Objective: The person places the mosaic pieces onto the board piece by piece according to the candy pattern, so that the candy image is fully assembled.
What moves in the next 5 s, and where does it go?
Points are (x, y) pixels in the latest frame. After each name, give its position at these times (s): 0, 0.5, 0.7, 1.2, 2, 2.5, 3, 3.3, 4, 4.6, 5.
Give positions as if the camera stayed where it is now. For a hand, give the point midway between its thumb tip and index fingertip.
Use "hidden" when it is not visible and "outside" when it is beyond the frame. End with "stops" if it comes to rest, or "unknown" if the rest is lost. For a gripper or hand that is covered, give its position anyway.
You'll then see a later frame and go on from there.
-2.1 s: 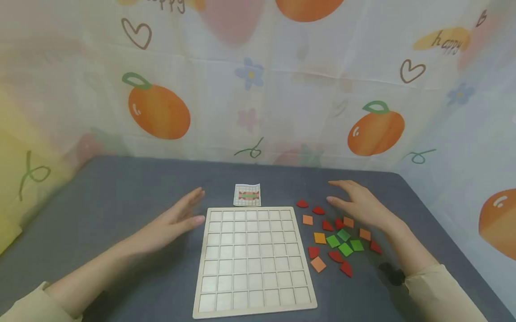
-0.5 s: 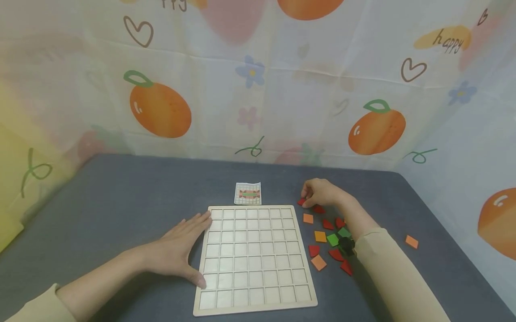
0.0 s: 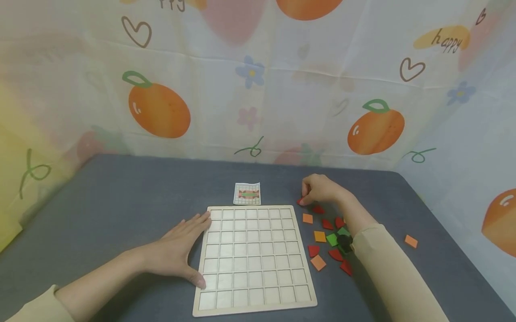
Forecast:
red quarter-circle tile: (302, 201) (287, 192) (288, 209) (289, 227) (290, 235) stops
right hand: (297, 199) (281, 195) (280, 204) (284, 221) (287, 230) (287, 231) (286, 226) (290, 212) (300, 203) (304, 204) (305, 210)

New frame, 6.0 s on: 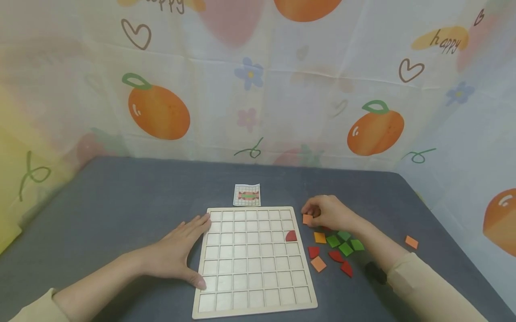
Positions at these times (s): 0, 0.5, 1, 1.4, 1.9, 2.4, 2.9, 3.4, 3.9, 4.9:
orange square tile: (307, 219) (307, 216) (298, 221) (293, 238) (293, 247) stops
right hand: (300, 219) (298, 216) (290, 220) (286, 236) (286, 244) (287, 245) (287, 242) (300, 227) (310, 220) (318, 224)

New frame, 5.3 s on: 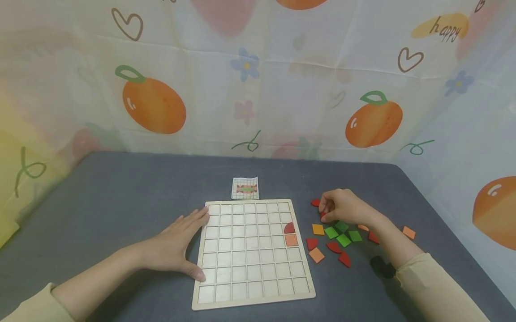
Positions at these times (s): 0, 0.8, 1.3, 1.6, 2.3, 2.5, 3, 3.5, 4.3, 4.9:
red quarter-circle tile: (323, 214) (306, 225) (296, 242) (296, 245) (294, 253) stops
right hand: (316, 217) (299, 226) (291, 241) (292, 244) (291, 251) (291, 251) (295, 250) (293, 241) (315, 210) (319, 201)

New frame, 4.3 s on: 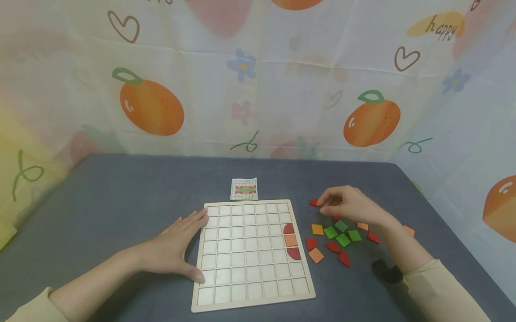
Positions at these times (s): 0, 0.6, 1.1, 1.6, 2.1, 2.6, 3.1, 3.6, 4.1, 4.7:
red quarter-circle tile: (314, 203) (314, 203) (315, 202) (314, 203) (306, 198) (293, 213) (281, 231) (278, 252) stops
right hand: (314, 210) (318, 201) (308, 203) (309, 203) (298, 202) (284, 217) (277, 228) (274, 249) (276, 254) (274, 249)

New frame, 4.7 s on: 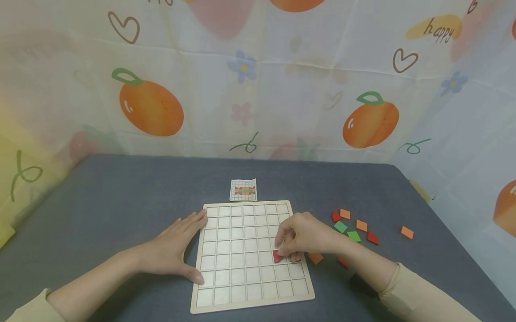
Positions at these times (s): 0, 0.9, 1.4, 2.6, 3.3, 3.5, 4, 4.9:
red quarter-circle tile: (310, 244) (310, 244) (310, 244) (309, 244) (293, 221) (284, 214) (275, 220) (275, 231)
right hand: (274, 250) (297, 227) (304, 238) (304, 244) (285, 223) (278, 217) (266, 216) (267, 226)

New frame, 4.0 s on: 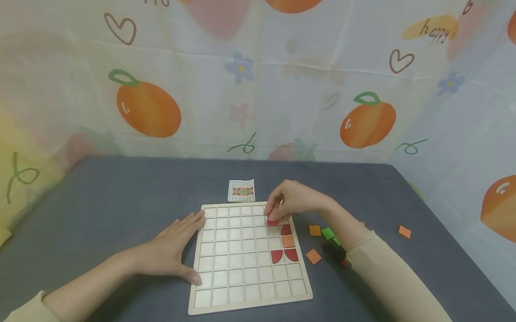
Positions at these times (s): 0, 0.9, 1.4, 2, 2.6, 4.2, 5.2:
red quarter-circle tile: (272, 221) (273, 232) stops
green square tile: (327, 233) (327, 233) (327, 233) (327, 233) (327, 233) (324, 226) (279, 229)
right hand: (263, 217) (265, 227) (265, 226) (273, 222) (308, 219) (319, 226) (274, 226)

